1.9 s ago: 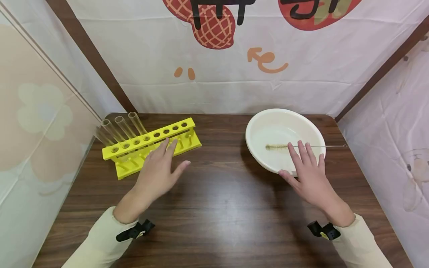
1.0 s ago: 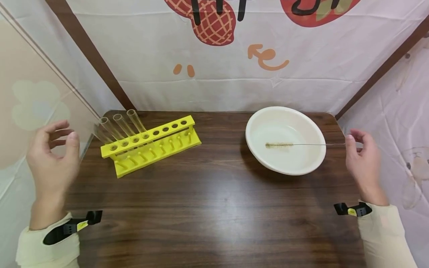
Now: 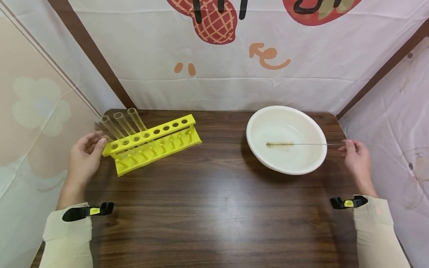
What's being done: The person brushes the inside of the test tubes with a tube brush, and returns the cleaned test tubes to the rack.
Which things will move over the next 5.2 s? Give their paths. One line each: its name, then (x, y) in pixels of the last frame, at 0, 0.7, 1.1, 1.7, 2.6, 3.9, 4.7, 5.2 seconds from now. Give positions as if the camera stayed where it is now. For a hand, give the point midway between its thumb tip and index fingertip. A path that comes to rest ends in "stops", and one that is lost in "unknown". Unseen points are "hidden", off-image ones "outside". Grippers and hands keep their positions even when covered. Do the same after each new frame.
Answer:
clear glass test tube: (105, 138) (106, 137) (96, 130) (75, 124) (117, 125) (228, 126) (240, 127) (244, 127)
wire-handled tube brush: (307, 144) (306, 147) (304, 145) (309, 142) (310, 138) (311, 134) stops
left hand: (97, 137) (103, 138) (93, 131) (74, 120) (116, 126) (231, 127) (242, 128) (246, 128)
right hand: (337, 142) (330, 149) (329, 145) (338, 140) (344, 139) (349, 140) stops

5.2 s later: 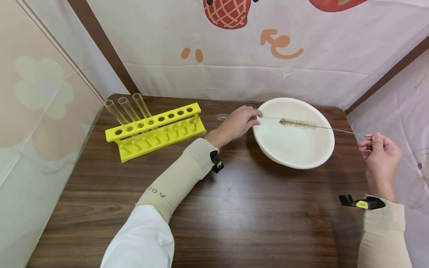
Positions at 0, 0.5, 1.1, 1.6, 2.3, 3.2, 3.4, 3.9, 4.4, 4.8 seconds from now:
clear glass test tube: (251, 119) (258, 118) (264, 119) (270, 121) (277, 121) stops
wire-handled tube brush: (323, 127) (316, 126) (310, 126) (294, 125) stops
left hand: (253, 120) (260, 121) (265, 121) (273, 124) (279, 123) (281, 125) (282, 125) (280, 123) stops
right hand: (361, 135) (352, 131) (341, 130) (326, 130) (320, 131) (327, 133) (323, 136) (320, 134) (324, 138) (325, 143)

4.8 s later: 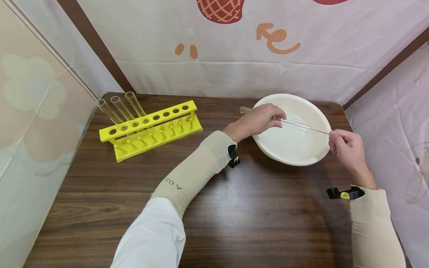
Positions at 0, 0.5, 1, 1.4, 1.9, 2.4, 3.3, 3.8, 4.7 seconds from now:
clear glass test tube: (276, 118) (273, 118) (272, 118) (272, 117) (271, 116) (270, 116) (266, 116) (264, 116) (258, 116)
wire-handled tube brush: (288, 122) (288, 122) (287, 120) (293, 122) (301, 123) (310, 124) (314, 126) (318, 128) (318, 126)
left hand: (276, 123) (274, 122) (273, 121) (272, 122) (270, 121) (270, 120) (265, 120) (263, 119) (257, 118)
right hand: (323, 139) (323, 135) (322, 133) (328, 135) (334, 137) (339, 134) (348, 138) (357, 142) (353, 135)

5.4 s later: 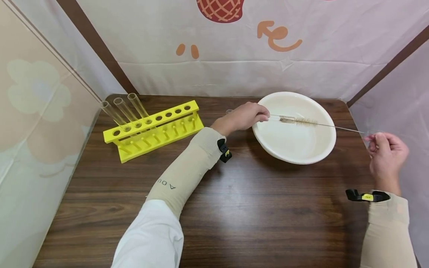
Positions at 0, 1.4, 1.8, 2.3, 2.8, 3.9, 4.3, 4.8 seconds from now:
clear glass test tube: (261, 116) (258, 114) (257, 115) (265, 114) (268, 116) (272, 118) stops
wire-handled tube brush: (326, 126) (328, 125) (327, 127) (313, 121) (295, 121) (284, 121) stops
left hand: (260, 118) (258, 117) (257, 118) (264, 117) (267, 121) (271, 121) stops
right hand: (363, 135) (368, 134) (360, 139) (346, 127) (326, 130) (314, 132) (317, 135) (316, 136)

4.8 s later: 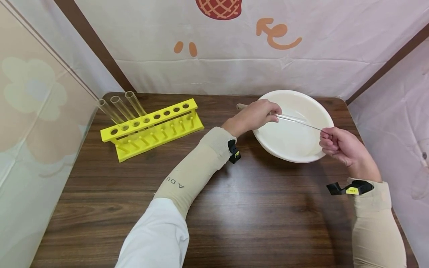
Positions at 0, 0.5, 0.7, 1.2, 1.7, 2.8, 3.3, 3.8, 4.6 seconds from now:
clear glass test tube: (271, 115) (271, 116) (270, 116) (267, 115) (264, 113) (261, 113) stops
wire-handled tube brush: (284, 118) (290, 122) (293, 122) (303, 125) (317, 128) (329, 129) (331, 125) stops
left hand: (271, 119) (270, 119) (269, 119) (266, 118) (264, 118) (259, 116) stops
right hand: (316, 134) (319, 136) (322, 135) (333, 138) (348, 141) (366, 142) (366, 131) (372, 128) (368, 133)

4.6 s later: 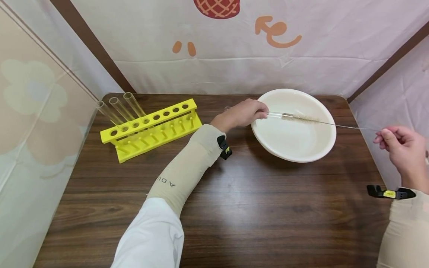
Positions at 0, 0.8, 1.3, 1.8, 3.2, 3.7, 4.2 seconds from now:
clear glass test tube: (259, 112) (270, 115) (273, 117) (273, 115) (266, 113) stops
wire-handled tube brush: (332, 124) (307, 121) (286, 119) (285, 118) (316, 123) (322, 125) hidden
left hand: (259, 117) (269, 119) (273, 122) (273, 119) (266, 118) (262, 118) (263, 115)
right hand: (369, 131) (337, 128) (317, 129) (317, 129) (348, 135) (352, 135) unknown

